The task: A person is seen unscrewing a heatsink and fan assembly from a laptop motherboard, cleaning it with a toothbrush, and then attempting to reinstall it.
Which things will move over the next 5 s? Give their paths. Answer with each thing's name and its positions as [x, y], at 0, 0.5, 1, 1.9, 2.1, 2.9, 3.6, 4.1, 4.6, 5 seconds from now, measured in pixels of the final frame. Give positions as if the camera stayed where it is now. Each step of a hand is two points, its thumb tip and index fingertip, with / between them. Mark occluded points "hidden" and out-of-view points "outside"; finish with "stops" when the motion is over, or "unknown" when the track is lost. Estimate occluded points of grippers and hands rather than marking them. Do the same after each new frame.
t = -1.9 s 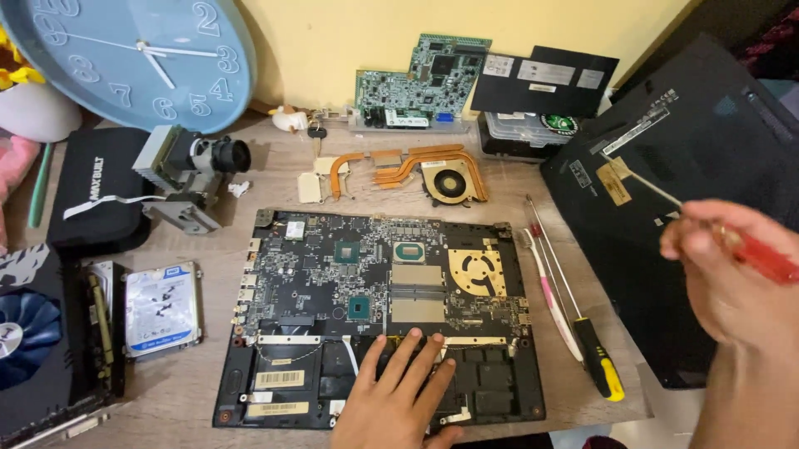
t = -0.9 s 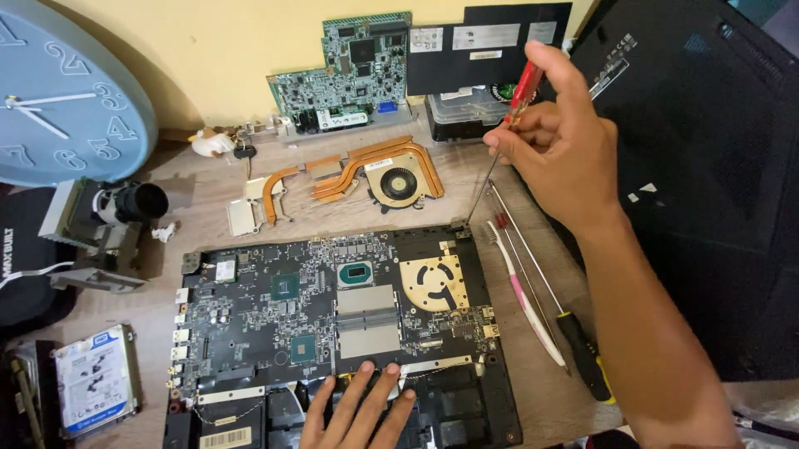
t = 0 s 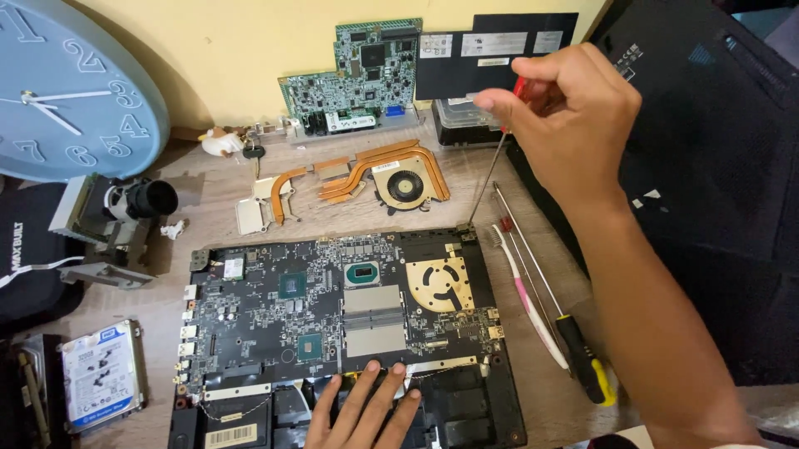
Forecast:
red-handled screwdriver: [501, 143] [497, 146] [502, 144] [498, 146] [502, 151] [501, 141] [501, 130] [501, 148] [517, 152] [535, 155]
left hand: [428, 432]/[420, 386] [421, 419]/[418, 391] [434, 441]/[419, 388] [434, 440]/[419, 388] [438, 445]/[420, 388] [435, 446]/[420, 389] outside/[421, 387] outside/[421, 386] outside/[428, 386] [453, 225]/[459, 235]
right hand: [473, 96]/[515, 78] [515, 73]/[508, 61] [522, 81]/[531, 56] [515, 85]/[523, 51] [494, 99]/[531, 77] [523, 79]/[522, 63] [508, 84]/[518, 54] [521, 91]/[513, 80] [495, 113]/[513, 91] [525, 103]/[537, 88]

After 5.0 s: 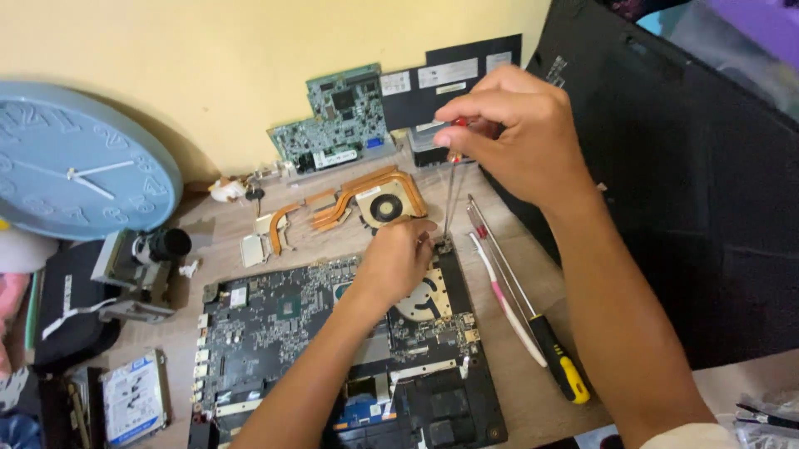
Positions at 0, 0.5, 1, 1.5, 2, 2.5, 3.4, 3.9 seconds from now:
red-handled screwdriver: [453, 172] [449, 172] [445, 180] [436, 177] [441, 176] [441, 176] [448, 170] [534, 110]
left hand: [421, 240]/[428, 249] [439, 238]/[434, 252] [440, 238]/[442, 246] [419, 250]/[441, 223] [425, 241]/[441, 221] [427, 237]/[442, 221] [442, 231]/[441, 221] [435, 228]/[437, 235]
right hand: [436, 130]/[441, 117] [449, 135]/[430, 123] [456, 144]/[428, 129] [427, 149]/[429, 122] [455, 143]/[438, 128] [458, 136]/[434, 120] [458, 136]/[443, 109] [573, 75]/[571, 51]

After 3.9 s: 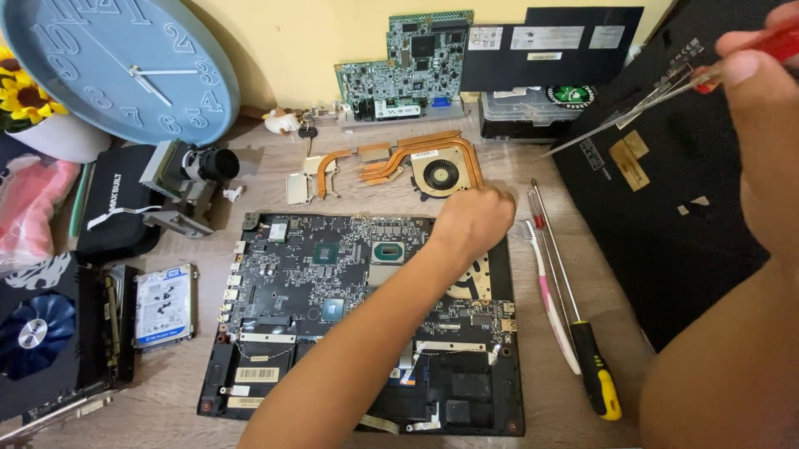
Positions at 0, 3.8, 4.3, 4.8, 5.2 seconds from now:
red-handled screwdriver: [674, 92] hidden hidden [683, 132] [684, 118]
left hand: [490, 207]/[490, 216] [150, 283]/[144, 283] [258, 434]/[205, 371] [455, 358]/[449, 280] [527, 311]/[512, 247]

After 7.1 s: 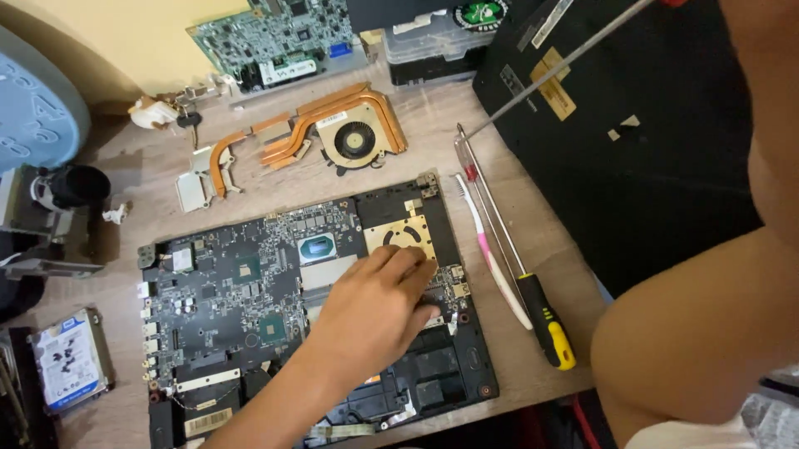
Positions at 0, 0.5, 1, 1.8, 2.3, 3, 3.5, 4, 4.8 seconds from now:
red-handled screwdriver: hidden hidden [667, 206] [560, 321] [547, 334] [493, 313] stops
white ribbon cable: [337, 432] [337, 432] [337, 432] [337, 432] [337, 432] [337, 432] [337, 432] [337, 432] [254, 426]
left hand: [430, 308]/[431, 266] [454, 359]/[448, 295] [405, 359]/[401, 302] [340, 356]/[336, 308] [335, 353]/[335, 309] [323, 386]/[334, 343] [187, 430]/[172, 380] outside/[309, 425] outside/[245, 439]

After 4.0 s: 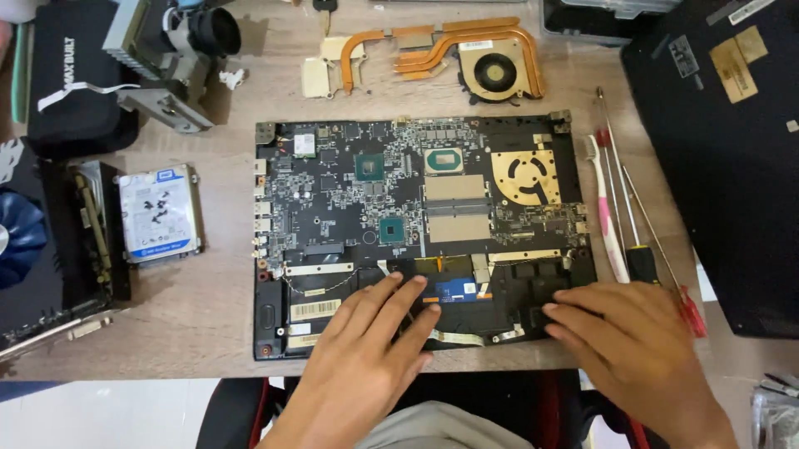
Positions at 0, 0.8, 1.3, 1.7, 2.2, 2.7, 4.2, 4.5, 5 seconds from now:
copper heatsink and fan assembly: [433, 59] [433, 59] [433, 59] [433, 59] [433, 59] [433, 59] outside [515, 66] [506, 77]
white ribbon cable: [437, 334] [387, 296] [398, 297] [397, 295] [407, 304] [426, 313] stops
left hand: [426, 349]/[431, 312] [374, 317]/[388, 303] [389, 317]/[396, 310] [390, 319]/[397, 314] [399, 340]/[405, 317] [383, 346]/[405, 324] [377, 345]/[392, 333] [293, 250]/[267, 167] [322, 72]/[341, 35]
right hand: [551, 328]/[548, 312] [509, 229]/[504, 201] [468, 212]/[470, 193] [483, 255]/[474, 225] [497, 291]/[492, 258] [567, 127]/[561, 81] [624, 3]/outside [680, 60]/[678, 27] [654, 105]/[661, 72]

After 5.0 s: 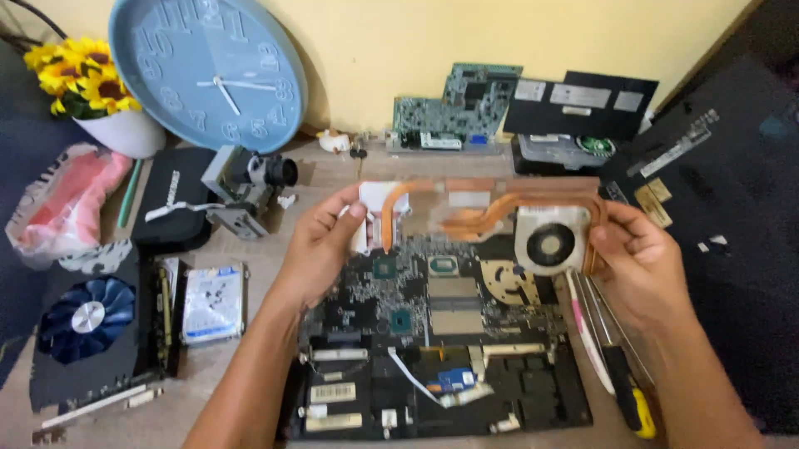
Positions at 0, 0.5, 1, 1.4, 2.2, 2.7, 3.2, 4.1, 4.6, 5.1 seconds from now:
copper heatsink and fan assembly: [487, 217] [482, 231] [460, 263] [445, 275] [410, 231] [404, 229] stops
pink and white toothbrush: [581, 319] [581, 319] [581, 319] [581, 319] [620, 274] [478, 195] [439, 261] [480, 229] [488, 225] [489, 193]
left hand: [364, 215]/[376, 193] [369, 240]/[383, 206] [360, 220]/[439, 241] [417, 293]/[445, 255] [391, 254]/[390, 208] [382, 249]/[399, 212] [378, 245]/[392, 209] [367, 237]/[386, 208] stops
right hand: [594, 237]/[594, 215] [588, 230]/[589, 205] [562, 204]/[543, 193] [544, 210]/[531, 192] [626, 297]/[613, 266] [488, 245]/[468, 211] [462, 270]/[448, 273] [491, 256]/[472, 246] [501, 252]/[474, 227] [492, 231]/[472, 192]

